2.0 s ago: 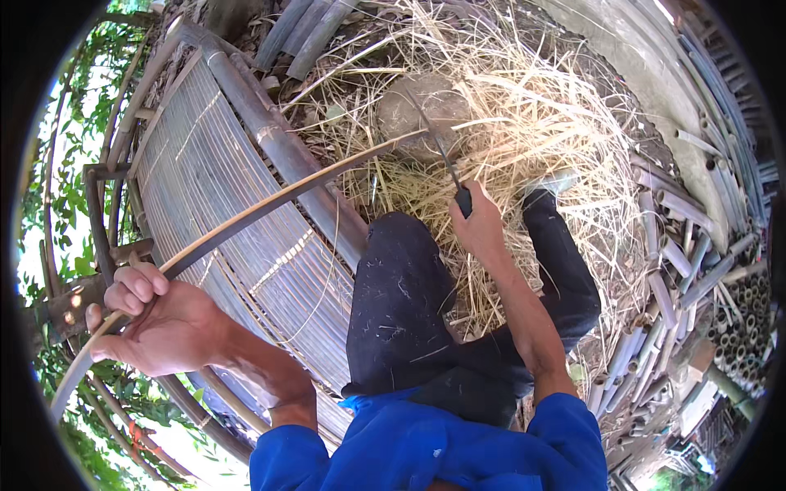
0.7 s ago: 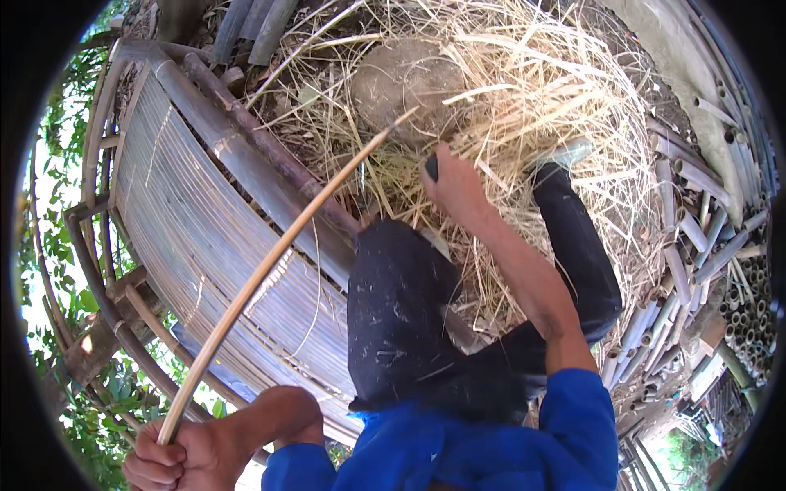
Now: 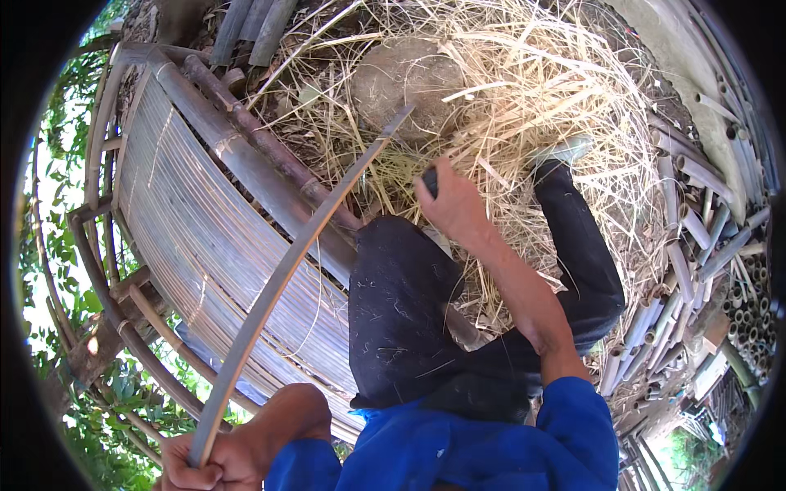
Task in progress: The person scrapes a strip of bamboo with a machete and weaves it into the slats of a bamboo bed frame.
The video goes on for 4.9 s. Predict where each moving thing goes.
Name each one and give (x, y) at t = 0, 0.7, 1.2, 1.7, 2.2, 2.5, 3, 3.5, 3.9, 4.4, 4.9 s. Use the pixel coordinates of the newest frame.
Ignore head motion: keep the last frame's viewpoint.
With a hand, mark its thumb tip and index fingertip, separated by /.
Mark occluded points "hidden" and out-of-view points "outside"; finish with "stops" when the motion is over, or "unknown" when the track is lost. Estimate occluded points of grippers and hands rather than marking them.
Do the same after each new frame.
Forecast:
machete with black handle: (400, 155) (413, 138) (369, 155) (446, 120) (387, 173) (407, 130) (549, 2) (486, 149) (530, 110) (511, 122) (492, 187)
long pale bamboo strip: (285, 268) (292, 270) (278, 275) (159, 383) (275, 360) (296, 332) (295, 363) (419, 302) (471, 283) (456, 254) (456, 276)
bunch of thin bamboo fibres: hidden hidden hidden hidden hidden hidden (254, 446) (379, 377) (377, 420) (383, 397) (409, 388)
left hand: outside outside outside (154, 469)/(156, 456) (252, 353)/(236, 327) (326, 394)/(331, 384) (279, 434)/(270, 429) (410, 351)/(424, 331) (383, 439)/(400, 407) (389, 407)/(379, 419) (415, 387)/(414, 400)
right hand: (420, 183)/(434, 179) (430, 161)/(443, 154) (404, 187)/(419, 176) (442, 158)/(453, 165) (343, 201)/(361, 190) (341, 163)/(368, 151) outside (421, 193)/(430, 174) (472, 137)/(470, 114) (467, 127)/(465, 132) (448, 203)/(457, 207)

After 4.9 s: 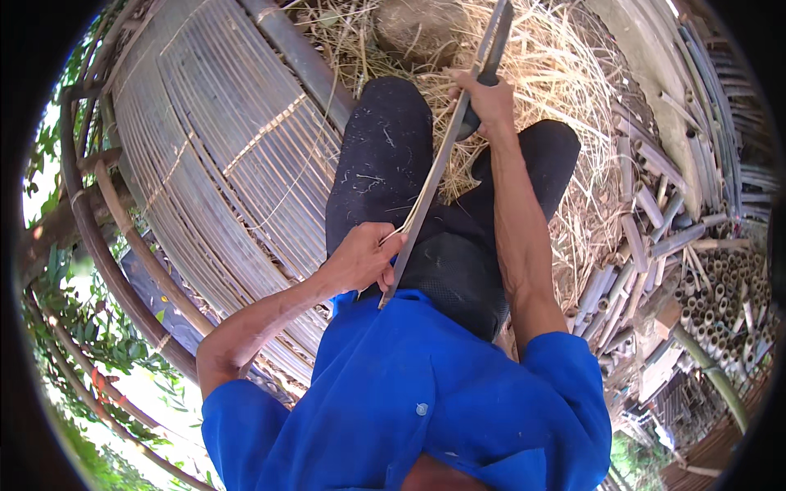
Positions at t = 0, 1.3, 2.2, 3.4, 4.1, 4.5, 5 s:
machete with black handle: (490, 68) (464, 139) (454, 153) (307, 48) (355, 17) (405, 4) outside
long pale bamboo strip: (450, 141) (455, 120) (469, 126) (178, 84) (200, 86) (217, 109) (217, 109)
bunch of thin bamboo fibres: (403, 225) (368, 158) (86, 92) (238, 90) (238, 90) (297, 54) (494, 65)
left hand: (407, 231)/(400, 256) (363, 160)/(339, 170) (95, 117)/(91, 118) (255, 225)/(242, 216) (257, 123)/(237, 101) (278, 85)/(277, 83) (517, 93)/(485, 65)
right hand: (455, 73)/(459, 82) (406, 186)/(445, 155) (419, 190)/(438, 166) (331, 93)/(346, 74) (378, 55)/(386, 37) (421, 48)/(426, 34) (473, 2)/outside

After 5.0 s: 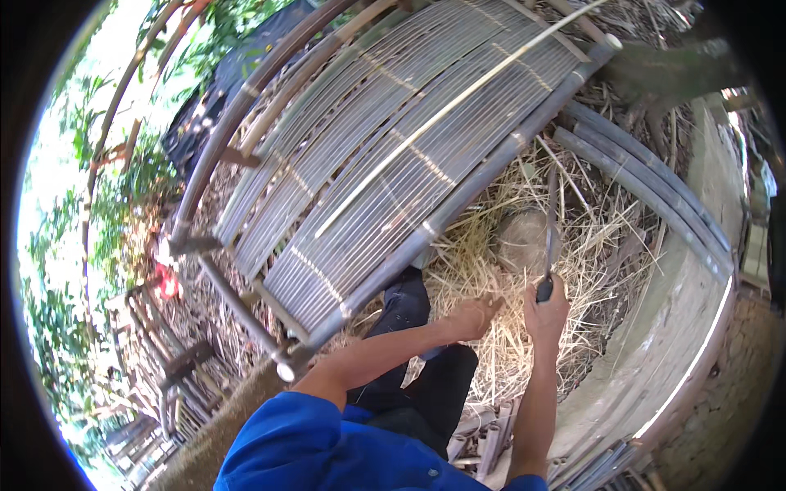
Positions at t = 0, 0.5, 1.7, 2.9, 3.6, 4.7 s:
machete with black handle: (549, 245) (430, 215) (387, 194) stops
bunch of grey bamboo slats: (362, 110) (362, 110) (362, 110) (362, 110) (362, 110) (342, 168)
left hand: (481, 321)/(495, 298) (407, 424)/(408, 419) (347, 358)/(371, 364) (284, 272)/(265, 267) (279, 260)/(261, 270) (271, 249)/(249, 261)
right hand: (527, 286)/(542, 277) (425, 249)/(444, 239) (390, 380)/(395, 374) (333, 240)/(328, 231) (320, 210)/(324, 193) (321, 167)/(318, 149)

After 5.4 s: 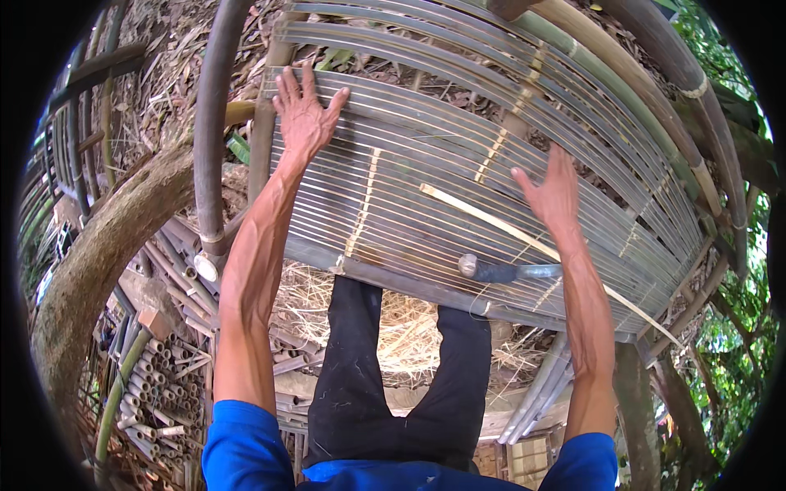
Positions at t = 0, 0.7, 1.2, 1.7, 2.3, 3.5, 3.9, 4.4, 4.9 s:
bunch of grey bamboo slats: (516, 174) (499, 168) (506, 175) (510, 178) (515, 172) (508, 168) (509, 168) (509, 167) (514, 181)
left hand: (360, 93)/(315, 63) (355, 99)/(310, 67) (367, 110)/(327, 75) (366, 110)/(323, 75) (370, 107)/(328, 70) (369, 112)/(332, 73) (372, 109)/(329, 71) (373, 108)/(341, 67) (378, 92)/(346, 53)
right hand: (523, 172)/(556, 157) (533, 192)/(546, 165) (546, 221)/(567, 194) (556, 214)/(568, 192) (561, 185)/(580, 194) (506, 168)/(523, 172) (506, 162)/(527, 169) (514, 175)/(533, 183) (553, 140)/(564, 138)

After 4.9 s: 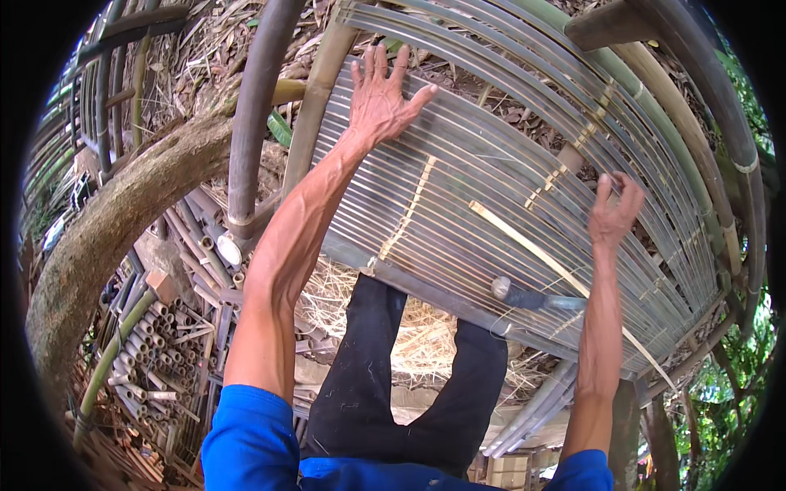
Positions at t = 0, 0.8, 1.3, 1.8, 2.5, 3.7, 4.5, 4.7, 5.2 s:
bunch of grey bamboo slats: (548, 201) (554, 188) (554, 189) (555, 190) (562, 198) (569, 195) (581, 211) (575, 209) (556, 191)
thin bamboo tie strand: hidden hidden hidden hidden hidden (669, 170) (643, 228) (647, 222) (592, 263)
left hand: (434, 93)/(403, 45) (416, 59)/(374, 19) (427, 74)/(384, 33) (418, 72)/(382, 43) (433, 80)/(440, 75) (520, 118)/(510, 112) (517, 126)/(512, 112) (515, 127)/(510, 114) (492, 87)/(485, 47)
right hand: (602, 176)/(613, 175) (579, 172)/(598, 169) (610, 204)/(622, 219) (601, 188)/(610, 185) (579, 164)/(587, 163) (660, 187)/(647, 187) (623, 220)/(630, 219) (619, 217)/(625, 218) (623, 194)/(640, 182)

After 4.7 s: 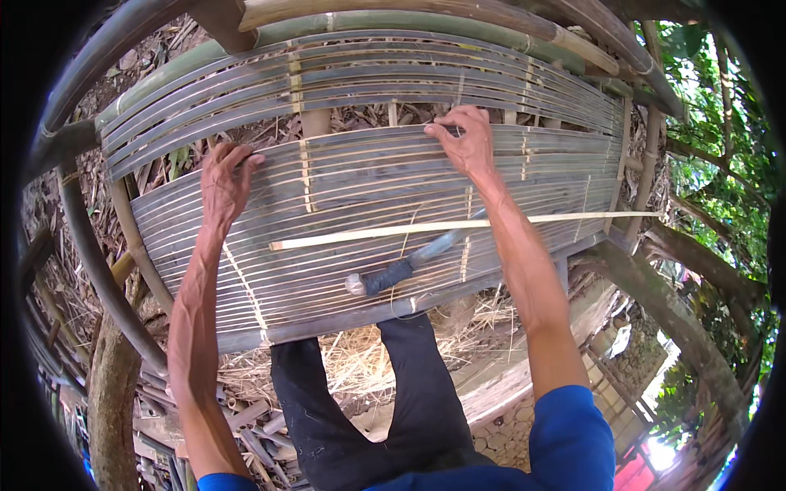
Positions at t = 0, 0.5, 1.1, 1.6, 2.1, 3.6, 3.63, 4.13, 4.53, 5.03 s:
bunch of grey bamboo slats: (376, 163) (349, 164) stops
bunch of grey bamboo slats: (371, 91) (371, 91) (371, 91) (364, 111) (366, 112) (357, 87) (355, 89) (366, 95) (358, 98) (368, 104)
thin bamboo tie strand: (458, 110) (416, 201) (413, 198) (405, 214) (406, 203) (418, 192) (416, 190) (408, 198) (397, 199) (416, 195)
left hand: (255, 158)/(248, 151) (213, 151)/(185, 130) (163, 170)/(129, 171) (167, 161)/(138, 158) (178, 167)/(148, 162) (157, 154)/(125, 155) (156, 155)/(124, 155) (169, 159)/(141, 155) (169, 158)/(143, 147) (197, 155)/(160, 140)
right hand: (422, 132)/(434, 127) (395, 115)/(404, 88) (341, 125)/(368, 102) (368, 121)/(412, 113) (364, 118)/(388, 102) (347, 84)/(390, 85) (349, 84)/(393, 85) (374, 90)/(422, 92) (358, 90)/(385, 72) (389, 100)/(413, 92)

